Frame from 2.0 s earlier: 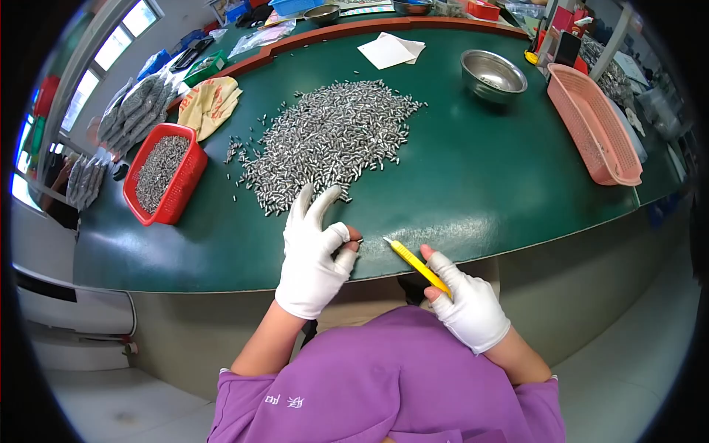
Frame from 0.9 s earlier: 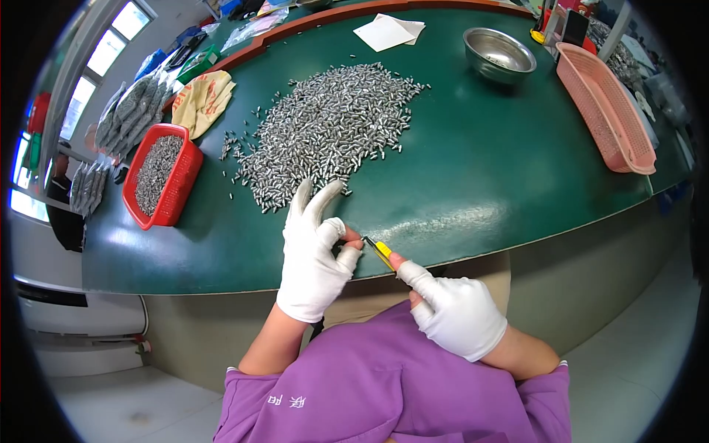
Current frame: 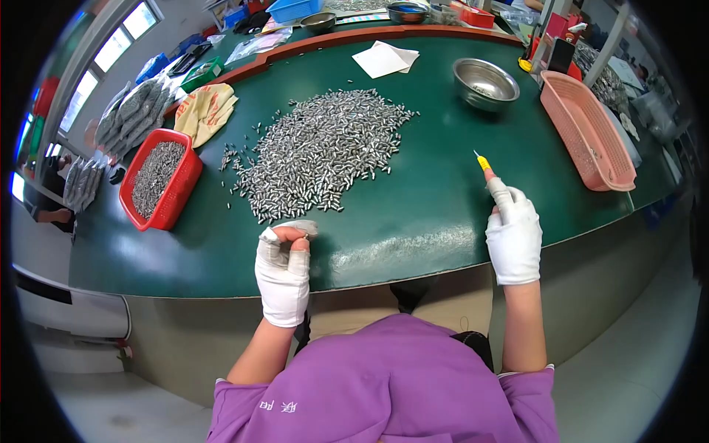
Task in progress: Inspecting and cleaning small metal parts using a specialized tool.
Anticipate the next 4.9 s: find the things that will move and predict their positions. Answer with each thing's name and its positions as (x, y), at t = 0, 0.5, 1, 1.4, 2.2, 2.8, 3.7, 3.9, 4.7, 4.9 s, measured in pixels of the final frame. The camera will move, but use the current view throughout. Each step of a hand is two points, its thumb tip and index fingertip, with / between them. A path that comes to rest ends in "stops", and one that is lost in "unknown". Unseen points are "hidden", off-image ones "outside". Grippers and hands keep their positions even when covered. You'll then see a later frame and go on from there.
yellow utility knife: (490, 175) (496, 145) (507, 172) stops
left hand: (305, 240)/(299, 236) (260, 230)/(257, 222) (264, 228)/(265, 224) (270, 231)/(267, 225) (274, 230)/(272, 225) (276, 225)/(275, 224) (274, 223)/(272, 222) (280, 199)/(273, 199) (304, 155)/(309, 147) (299, 156)/(306, 149)
right hand: (501, 211)/(488, 173) (504, 178)/(494, 144) (350, 322)/(324, 274) (402, 213)/(406, 166) (402, 155)/(409, 125) (432, 136)/(454, 107) (438, 126)/(452, 118) (454, 117)/(462, 122) (417, 105)/(428, 107) (413, 148)/(411, 143)

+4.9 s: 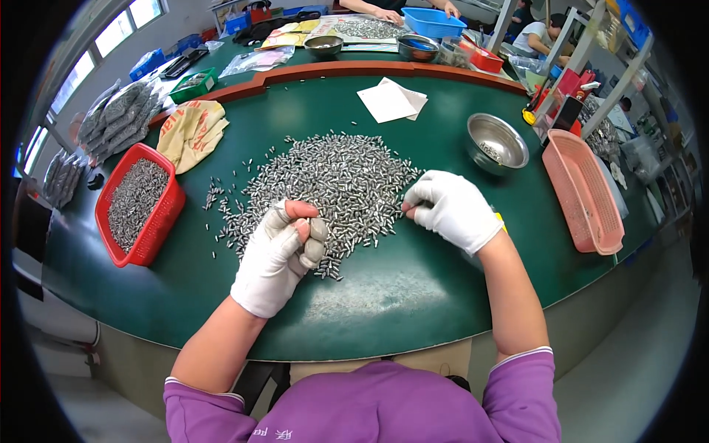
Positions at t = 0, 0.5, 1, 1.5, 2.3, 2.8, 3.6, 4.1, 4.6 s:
yellow utility knife: (500, 220) (500, 220) (500, 220) (500, 220) (500, 220) (500, 220) (500, 220) (500, 220) (488, 254)
left hand: (301, 224)/(307, 213) (334, 247)/(348, 241) (348, 256)/(350, 258) (340, 250)/(347, 251) (341, 253)/(349, 246) (347, 250)/(350, 249) (338, 251)/(350, 248) (329, 238)/(332, 248) (317, 233)/(314, 230)
right hand: (415, 211)/(414, 205) (392, 233)/(394, 227) (364, 258)/(363, 243) (377, 235)/(377, 227) (364, 249)/(364, 242) (360, 255)/(358, 242) (362, 258)/(357, 244) (368, 236)/(364, 224) (469, 216)/(475, 191)

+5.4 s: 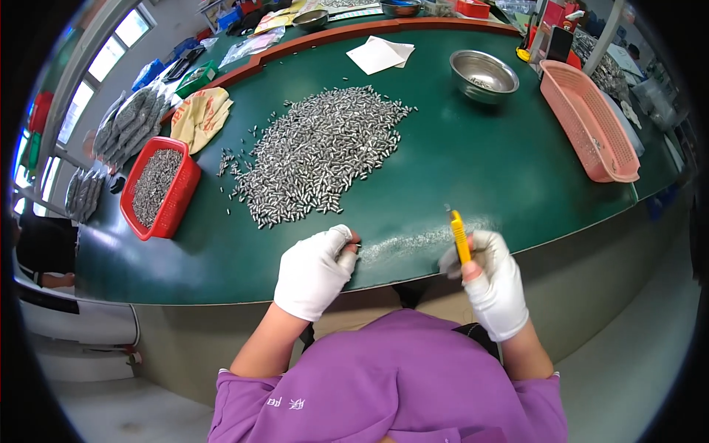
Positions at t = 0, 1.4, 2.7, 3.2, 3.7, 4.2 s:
yellow utility knife: (461, 241) (378, 266) (480, 158) stops
left hand: (353, 247)/(352, 242) (350, 260)/(345, 257) (341, 184)/(346, 179) (342, 187)/(342, 192) (336, 182)/(338, 192) (329, 178)/(339, 185)
right hand: (463, 258)/(461, 242) (405, 301)/(385, 261) (358, 185)/(356, 179) (355, 191)/(349, 178) (353, 190)/(353, 181) (372, 166)/(369, 158)

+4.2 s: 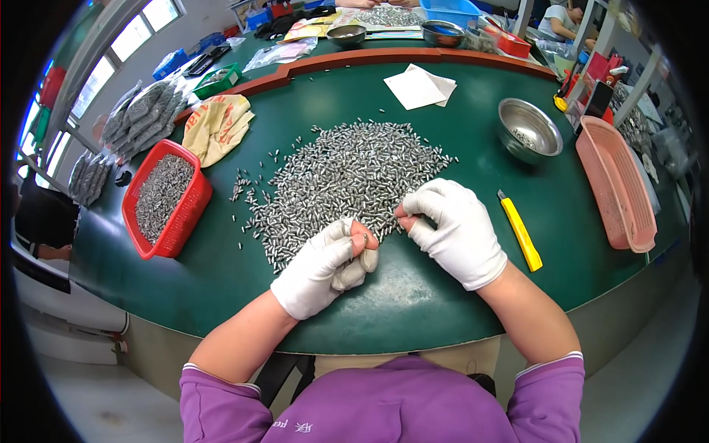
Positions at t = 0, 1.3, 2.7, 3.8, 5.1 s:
yellow utility knife: (520, 231) (520, 231) (520, 248) (408, 334) (494, 223)
left hand: (361, 236)/(370, 244) (369, 240)/(373, 239) (373, 313)/(368, 308) (364, 315)/(362, 311) (359, 218)/(363, 219)
right hand: (406, 224)/(404, 215) (391, 245)/(386, 233) (523, 272)/(522, 260) (426, 367)/(414, 330) (401, 226)/(404, 219)

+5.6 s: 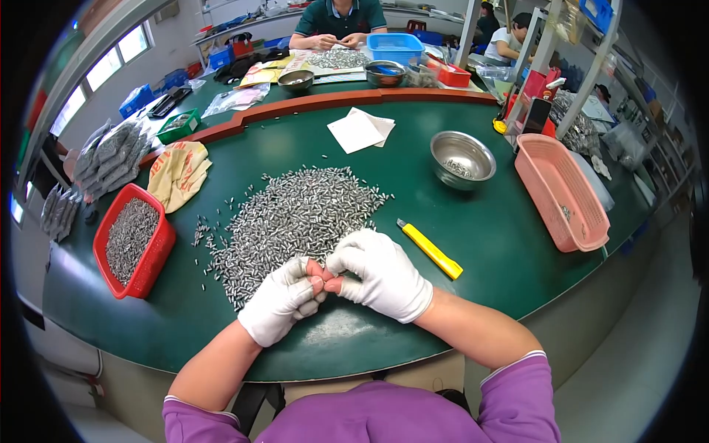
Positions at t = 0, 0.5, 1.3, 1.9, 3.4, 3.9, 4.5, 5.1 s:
left hand: (321, 278)/(319, 277) (317, 270)/(321, 272) (322, 273)/(321, 274) (318, 269)/(321, 275) (321, 272)/(321, 268) (318, 266)/(322, 266) (303, 257)/(311, 265) (329, 276)/(330, 267)
right hand: (327, 288)/(333, 274) (335, 269)/(333, 260) (336, 275)/(334, 261) (338, 274)/(334, 263) (333, 275)/(328, 260) (351, 248)/(349, 239) (372, 251)/(369, 245) (339, 274)/(337, 264)

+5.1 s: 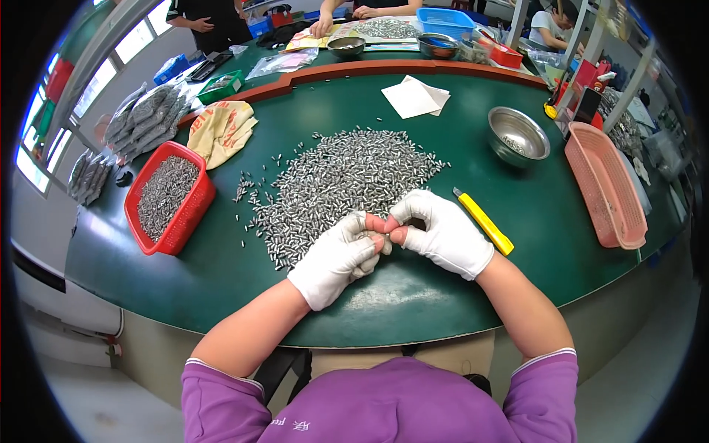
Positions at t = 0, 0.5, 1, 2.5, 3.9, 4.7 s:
yellow utility knife: (484, 221) (484, 221) (484, 221) (427, 310) (532, 226) (532, 229)
small silver metal part: hidden hidden hidden (392, 285) (338, 211) hidden
left hand: (383, 238)/(384, 230) (381, 236)/(378, 232) (374, 229)/(374, 237) (380, 288)/(380, 282) (335, 198)/(335, 217) (345, 212)/(353, 214)
right hand: (392, 237)/(391, 227) (388, 237)/(389, 226) (395, 237)/(394, 226) (433, 346)/(424, 306) (527, 242)/(526, 219) (423, 206)/(418, 204)

